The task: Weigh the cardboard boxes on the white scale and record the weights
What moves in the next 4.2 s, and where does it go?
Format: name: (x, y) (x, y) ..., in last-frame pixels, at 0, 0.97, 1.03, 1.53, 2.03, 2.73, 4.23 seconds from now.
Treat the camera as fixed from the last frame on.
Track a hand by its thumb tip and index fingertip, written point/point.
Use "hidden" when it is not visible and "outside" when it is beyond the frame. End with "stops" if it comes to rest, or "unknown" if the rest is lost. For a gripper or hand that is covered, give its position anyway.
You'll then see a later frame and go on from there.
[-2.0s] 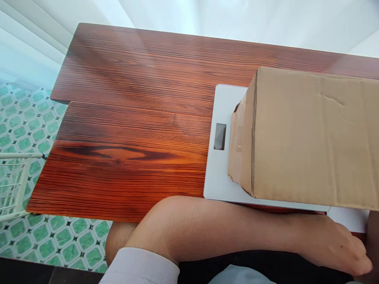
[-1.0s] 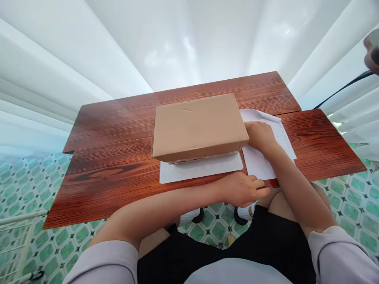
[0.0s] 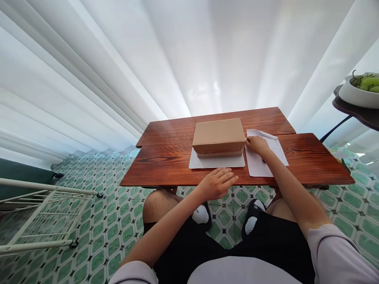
brown cardboard box: (219, 136) (221, 137) (221, 136) (200, 132) (165, 144) (165, 152) (165, 152)
black pen: (248, 140) (262, 150) (262, 150) (262, 150) (262, 150) (262, 150) (275, 140)
left hand: (228, 185)/(237, 178) (198, 136)/(195, 128) (197, 136)/(195, 128) (173, 134)/(170, 126) (134, 151)/(133, 142) (130, 156)/(118, 150) (272, 182)/(278, 179)
right hand: (246, 140)/(247, 144) (240, 133)/(242, 125) (240, 133)/(242, 125) (218, 126)/(219, 116) (176, 135)/(178, 126) (177, 139)/(180, 131) (266, 138)/(260, 139)

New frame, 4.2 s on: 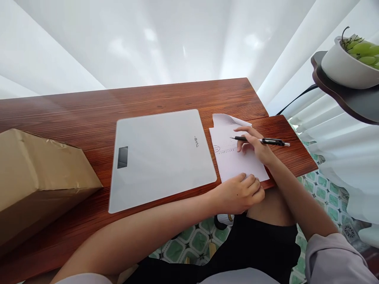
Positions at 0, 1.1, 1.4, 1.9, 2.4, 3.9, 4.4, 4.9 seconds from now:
black pen: (261, 140) (265, 141) (265, 140) (266, 151) (241, 148) stops
left hand: (255, 197)/(260, 189) (256, 196)/(259, 189) (256, 196)/(259, 189) (257, 196)/(259, 189) (256, 194)/(260, 192) outside outside outside
right hand: (245, 134)/(235, 134) (235, 142)/(244, 151) (236, 141)/(245, 150) (245, 133)/(248, 136) (245, 137)/(233, 132) (1, 168)/(66, 136) (19, 180)/(50, 156) (6, 180)/(36, 154)

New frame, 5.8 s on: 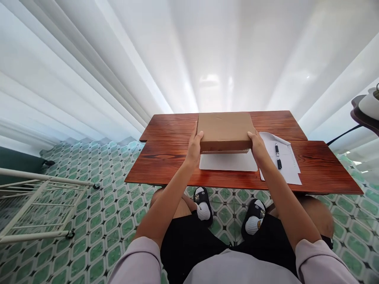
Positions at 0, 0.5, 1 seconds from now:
brown cardboard box: (225, 132) (233, 137) (233, 138)
left hand: (201, 131)/(198, 121) (211, 135)/(206, 125) (211, 137)/(207, 127)

